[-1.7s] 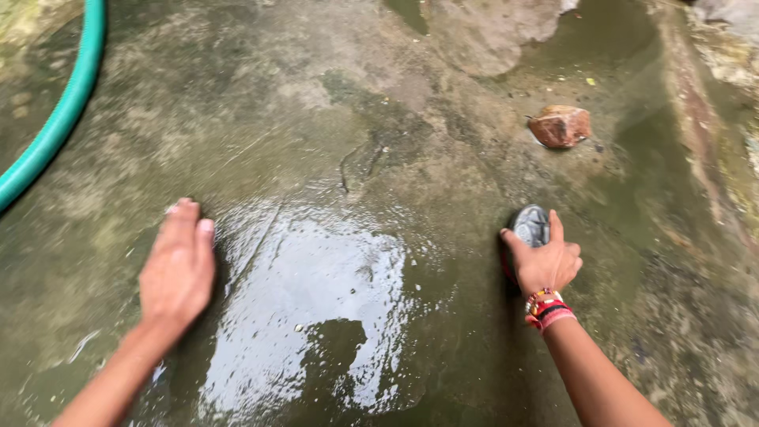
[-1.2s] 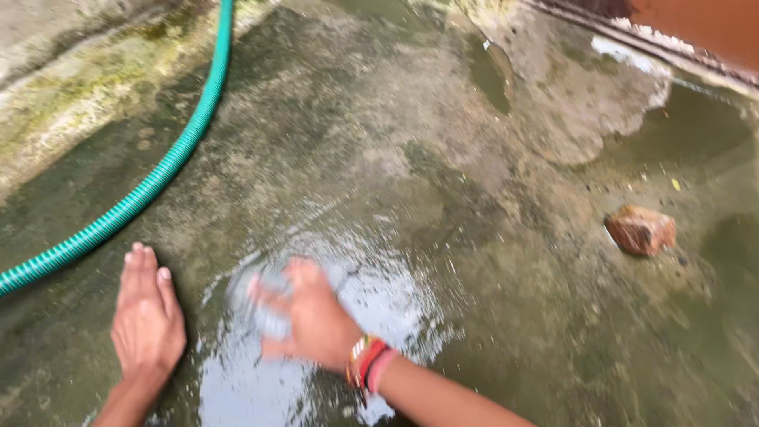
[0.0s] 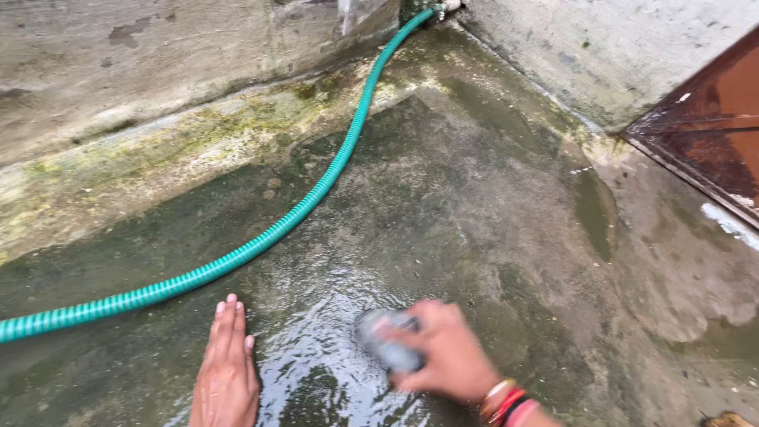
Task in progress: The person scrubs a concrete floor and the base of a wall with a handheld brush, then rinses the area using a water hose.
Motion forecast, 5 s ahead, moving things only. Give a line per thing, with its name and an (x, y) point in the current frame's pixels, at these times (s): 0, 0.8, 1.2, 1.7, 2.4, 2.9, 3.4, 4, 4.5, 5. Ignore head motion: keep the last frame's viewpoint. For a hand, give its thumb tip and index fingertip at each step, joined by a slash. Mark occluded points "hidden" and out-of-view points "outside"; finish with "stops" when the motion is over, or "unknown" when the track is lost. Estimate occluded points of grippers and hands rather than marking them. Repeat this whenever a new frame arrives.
oval scrub brush with red and black bristles: (391, 340) (542, 393) (542, 388) (591, 382) (590, 325) (548, 321) (592, 416) (576, 343) outside outside
left hand: (248, 338)/(235, 301) (270, 329)/(261, 293) (270, 341)/(259, 306) (455, 307)/(448, 275) (449, 308)/(442, 279) (448, 309)/(449, 275) (444, 321)/(455, 282) (455, 315)/(460, 273) (466, 315)/(465, 282) (477, 319)/(470, 289)
right hand: (397, 384)/(383, 333) (518, 386)/(537, 365) (535, 422)/(542, 369) (580, 399)/(594, 362) (551, 321)/(590, 311) (528, 334)/(557, 313) (557, 386)/(587, 362) (553, 352)/(582, 326) outside/(655, 424) outside

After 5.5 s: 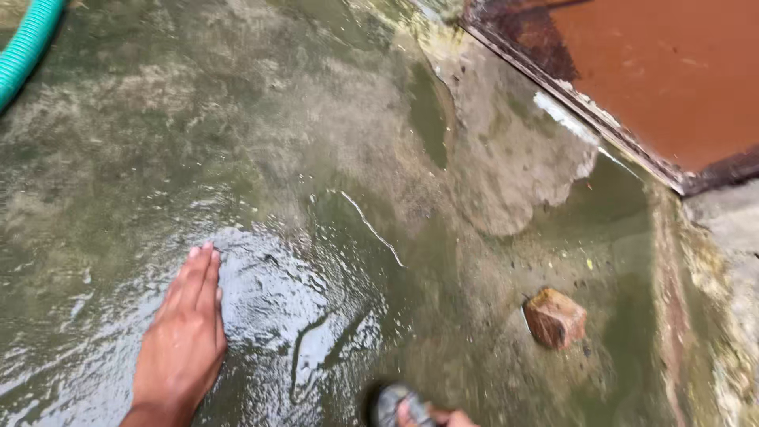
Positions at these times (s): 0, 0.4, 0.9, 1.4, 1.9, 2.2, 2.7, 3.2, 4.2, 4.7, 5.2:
oval scrub brush with red and black bristles: (401, 410) (384, 351) (305, 392) outside outside outside outside outside outside outside outside
left hand: (212, 291)/(208, 249) (208, 297)/(205, 253) (178, 309)/(196, 268) outside/(307, 400) outside/(434, 403) outside/(492, 400) (527, 424)/(527, 384) outside/(529, 387) outside outside outside
right hand: (393, 360)/(415, 313) (372, 393)/(394, 333) outside/(316, 375) outside outside outside outside outside outside outside outside

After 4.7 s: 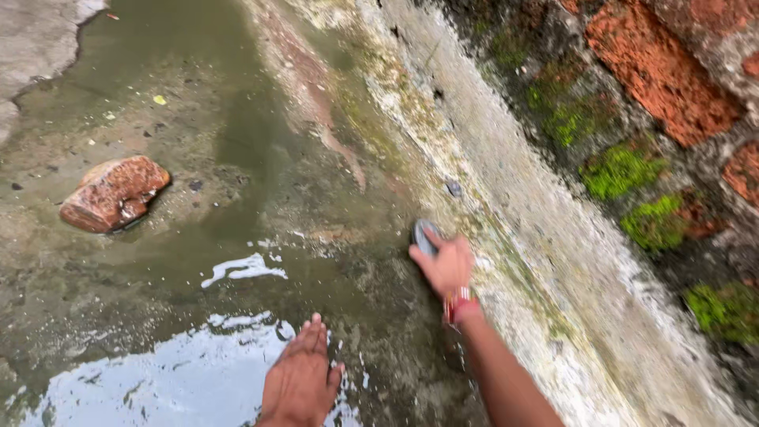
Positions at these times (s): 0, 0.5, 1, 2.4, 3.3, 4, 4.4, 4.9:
oval scrub brush with red and black bristles: (427, 242) (446, 276) outside (346, 312) (160, 289) outside (160, 337) outside
left hand: (339, 366)/(318, 324) (356, 364)/(314, 327) (199, 390)/(203, 340) outside outside outside unknown
right hand: (409, 252)/(427, 229) (426, 289)/(450, 265) outside/(282, 399) (311, 299)/(349, 281) (124, 323)/(170, 288) outside/(27, 426) (136, 364)/(165, 308) outside

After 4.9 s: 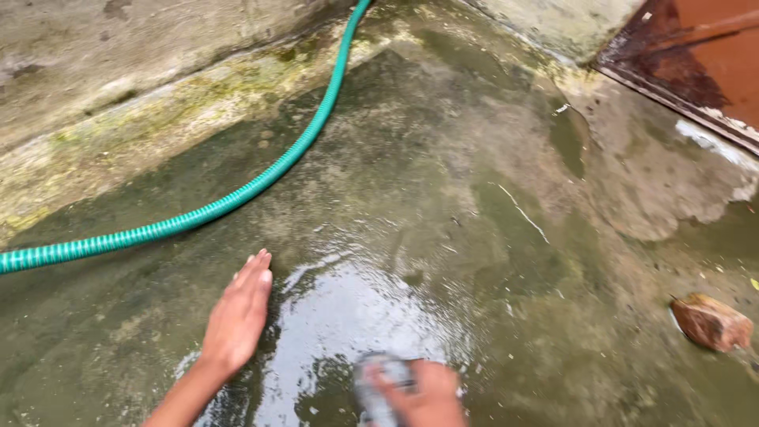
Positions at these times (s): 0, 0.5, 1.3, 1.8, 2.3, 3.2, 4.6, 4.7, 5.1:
oval scrub brush with red and black bristles: (383, 389) (376, 216) (320, 215) (503, 228) (473, 258) (449, 339) (349, 175) (332, 215) (456, 165)
left hand: (264, 277)/(266, 258) (161, 241)/(200, 242) (135, 208)/(195, 223) (264, 197)/(290, 211) (346, 198)/(355, 207) (369, 207)/(376, 212) (315, 261)/(299, 237) (316, 257)/(297, 232) (327, 236)/(299, 226)
right hand: (371, 388)/(394, 368) (358, 235)/(367, 200) (298, 245)/(331, 212) (473, 227)/(491, 211) (470, 284)/(476, 267) (468, 338)/(471, 293) (355, 206)/(348, 173) (348, 235)/(331, 198) (442, 162)/(461, 154)

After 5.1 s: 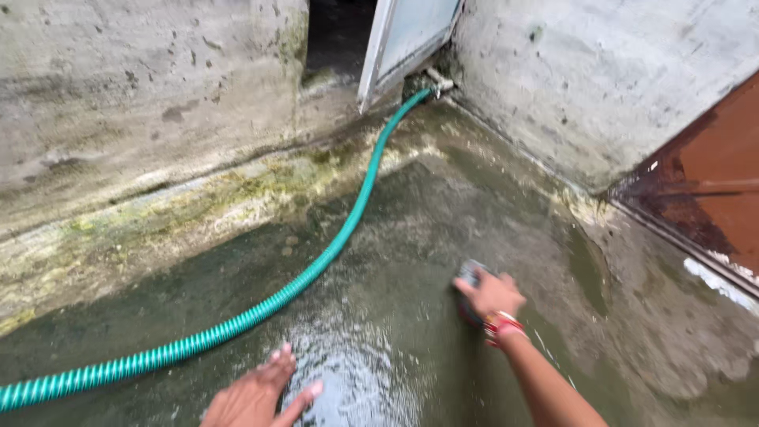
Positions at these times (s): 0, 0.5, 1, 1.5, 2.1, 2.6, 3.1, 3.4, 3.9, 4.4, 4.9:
oval scrub brush with red and black bristles: (471, 287) outside outside outside hidden hidden hidden hidden hidden hidden hidden
left hand: (316, 387)/(283, 358) (331, 392)/(304, 355) (449, 402)/(434, 379) outside outside unknown
right hand: (456, 284)/(476, 273) outside outside outside unknown

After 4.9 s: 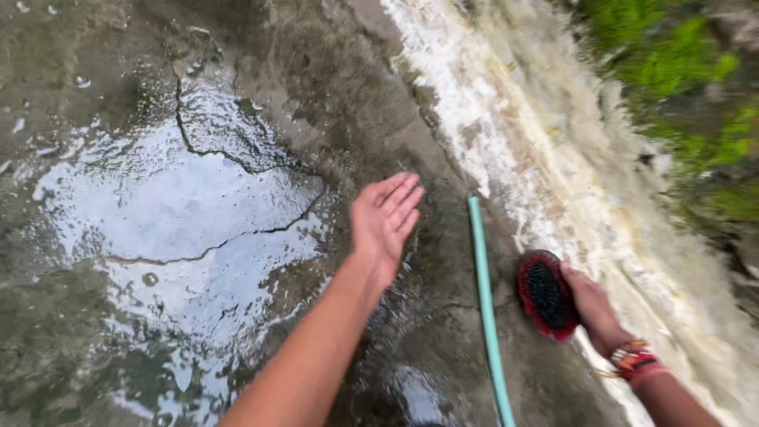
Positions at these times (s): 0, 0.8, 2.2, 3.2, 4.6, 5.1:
oval scrub brush with red and black bristles: (547, 295) (482, 292) (482, 292) hidden hidden hidden
thin light green water hose: (487, 314) (423, 298) (396, 284) (190, 346) outside outside
left hand: (384, 186)/(403, 177) (346, 182)/(367, 184) (386, 267)/(408, 289) (61, 313)/(91, 281) outside outside
right hand: (568, 268)/(555, 277) (407, 244)/(423, 224) (364, 164)/(366, 191) (165, 361)/(151, 337) outside outside

